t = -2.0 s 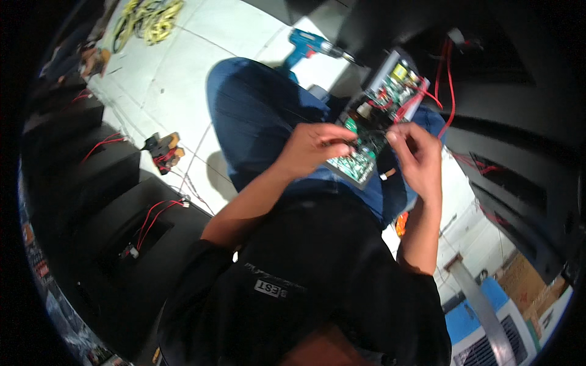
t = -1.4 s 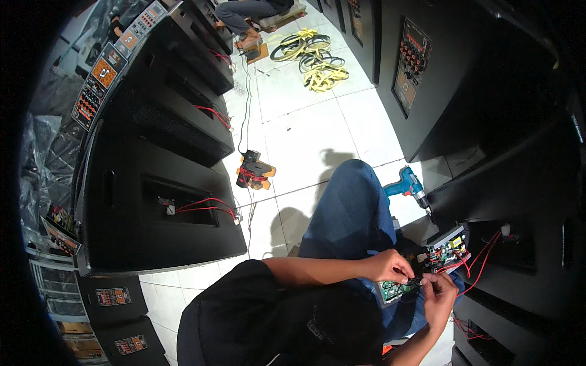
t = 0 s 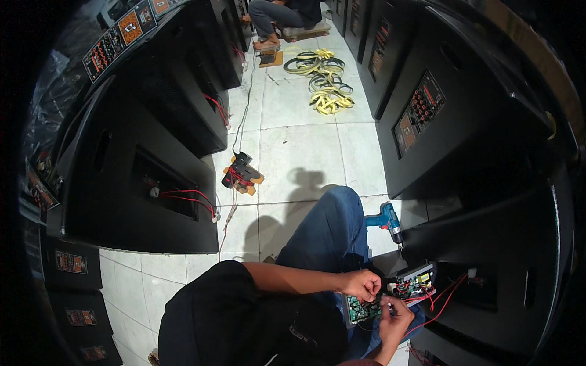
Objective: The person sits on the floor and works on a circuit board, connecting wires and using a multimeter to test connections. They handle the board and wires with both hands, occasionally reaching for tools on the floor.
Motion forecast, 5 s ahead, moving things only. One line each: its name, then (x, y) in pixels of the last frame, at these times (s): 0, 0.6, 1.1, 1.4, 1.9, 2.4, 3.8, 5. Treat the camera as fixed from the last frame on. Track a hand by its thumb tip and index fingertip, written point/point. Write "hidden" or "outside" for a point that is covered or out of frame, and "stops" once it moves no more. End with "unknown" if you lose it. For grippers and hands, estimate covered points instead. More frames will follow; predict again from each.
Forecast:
right hand: (385, 304)/(387, 298) (394, 300)/(402, 299) (397, 308)/(398, 307) (397, 310)/(400, 306) (388, 310)/(394, 304) (389, 314)/(389, 312) (370, 313)/(371, 312) (377, 317)/(378, 313)

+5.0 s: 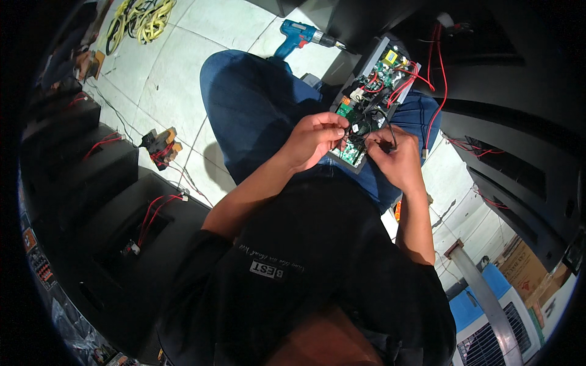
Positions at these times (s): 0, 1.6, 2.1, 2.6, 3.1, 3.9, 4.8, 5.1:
thin black cable with small white plug: (371, 131) (313, 114) (293, 100) (361, 82) (405, 51) (409, 35) (414, 33) (414, 32)
left hand: (341, 131)/(346, 125) (299, 95)/(319, 94) (262, 79)/(268, 76) (320, 93)/(325, 69) (236, 68)/(229, 56) stops
right hand: (374, 143)/(372, 137) (329, 139)/(317, 125) (321, 125)/(316, 109) (379, 79)/(372, 76) (429, 39)/(429, 34) (434, 35)/(435, 30) (439, 32)/(439, 29) (441, 32)/(441, 30)

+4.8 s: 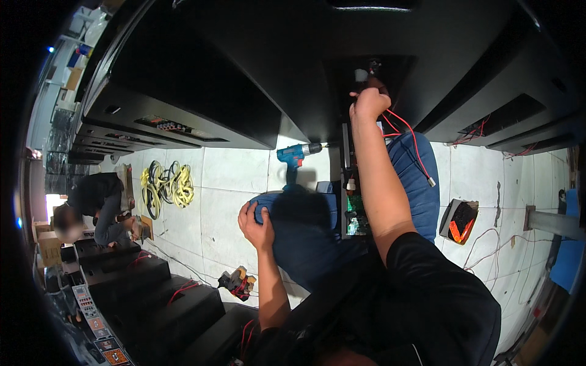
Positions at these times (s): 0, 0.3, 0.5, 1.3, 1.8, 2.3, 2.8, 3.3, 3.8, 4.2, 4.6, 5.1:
thin black cable with small white plug: (354, 102) (353, 102) (353, 100) (359, 112) (356, 114) (358, 110) stops
red speaker wire with white connector: (412, 134) (412, 134) (412, 134) (412, 134) (412, 134) (412, 134) (409, 130) (420, 126) (408, 120) (381, 110) (362, 103) (358, 105)
short red-black lead with white socket: (351, 184) (351, 184) (351, 184) (351, 184) (351, 184) (351, 184) (351, 184) (357, 183) (341, 144) (345, 143) (348, 142) (352, 146)
left hand: (264, 210)/(255, 204) (264, 210)/(256, 204) (265, 210)/(256, 204) (266, 210)/(257, 204) (265, 208)/(256, 202) (304, 207)/(295, 198) (339, 197)/(335, 190) (355, 193)/(358, 174) (340, 143)/(346, 147) (346, 145)/(348, 142) (352, 144)/(352, 140) (356, 143)/(357, 141)
right hand: (369, 81)/(367, 77) (370, 80)/(369, 77) (370, 78)/(369, 77) (375, 70)/(371, 72) (360, 83)/(358, 90) (430, 152)/(431, 142) (420, 176)/(420, 161) (462, 144)/(455, 134) (377, 139)/(375, 134) (365, 134)/(365, 134) (361, 130)/(367, 132) (368, 134)/(369, 132)

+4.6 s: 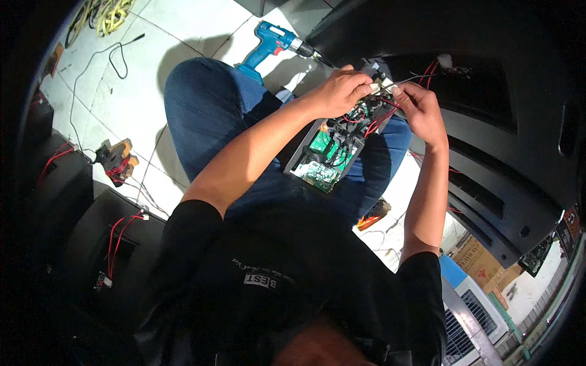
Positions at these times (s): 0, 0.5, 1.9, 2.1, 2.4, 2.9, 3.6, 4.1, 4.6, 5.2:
red speaker wire with white connector: (428, 81) (418, 77) (418, 137) (434, 138) (427, 119) (429, 135) (427, 137) (429, 139) (430, 108) (424, 106)
short red-black lead with white socket: (375, 88) (372, 94) (371, 125) stops
left hand: (371, 90)/(368, 84) (373, 92)/(372, 90) (320, 103)/(318, 104) (306, 127)/(316, 137) (297, 123)/(302, 132) (303, 119)/(307, 128) (311, 106)/(316, 111) (312, 104)/(321, 113) (311, 104)/(319, 114) (311, 104)/(316, 114)
right hand: (395, 91)/(393, 95) (396, 99)/(395, 97) (405, 130)/(415, 116) (407, 139)/(418, 133) (397, 108)/(400, 104) (388, 122)/(402, 116) (390, 126)/(406, 122) (406, 133)/(400, 128) (389, 97)/(398, 90) (402, 105)/(403, 99)

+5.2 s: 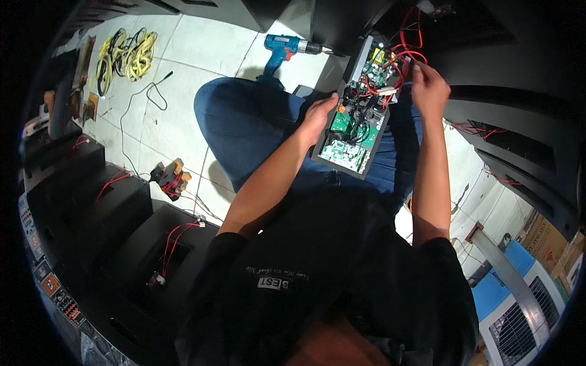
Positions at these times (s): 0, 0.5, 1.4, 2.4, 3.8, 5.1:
amplifier circuit board panel: (363, 107) (362, 107) (376, 103) (399, 87) (417, 41) (429, 46)
red speaker wire with white connector: (421, 57) (432, 68) (396, 36) (375, 42) hidden hidden
left hand: (332, 95)/(341, 103) (327, 96)/(344, 107) (343, 105)/(362, 114) (358, 81)/(391, 97) (371, 2)/(415, 43) (342, 14)/(372, 46)
right hand: (415, 70)/(416, 66) (407, 80)/(422, 65) (415, 63)/(424, 55) (428, 105)/(412, 89) (380, 106)/(387, 111) (415, 52)/(477, 55)

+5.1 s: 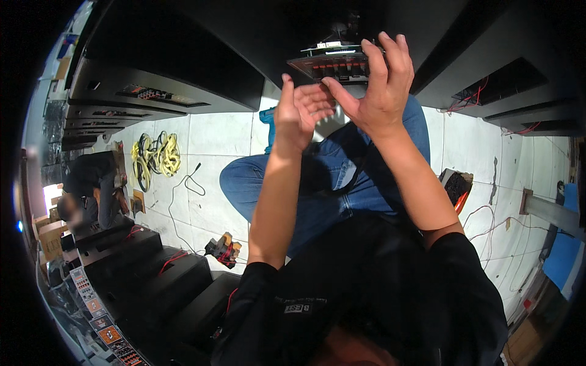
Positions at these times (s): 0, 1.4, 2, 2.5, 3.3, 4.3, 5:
amplifier circuit board panel: (334, 67) (338, 73) (335, 70) (344, 73) (342, 73) (342, 71) (344, 92)
left hand: (283, 79)/(321, 89) (343, 145)/(341, 143) (348, 145)/(346, 144) (354, 139)/(350, 138) (355, 139)/(352, 137) (353, 139)/(349, 137) (320, 134)/(337, 133)
right hand: (335, 78)/(366, 43) (331, 75)/(373, 49) (333, 71)/(374, 48) (340, 61)/(384, 42) (342, 57)/(384, 36) (342, 58)/(384, 40) (365, 118)/(382, 105)

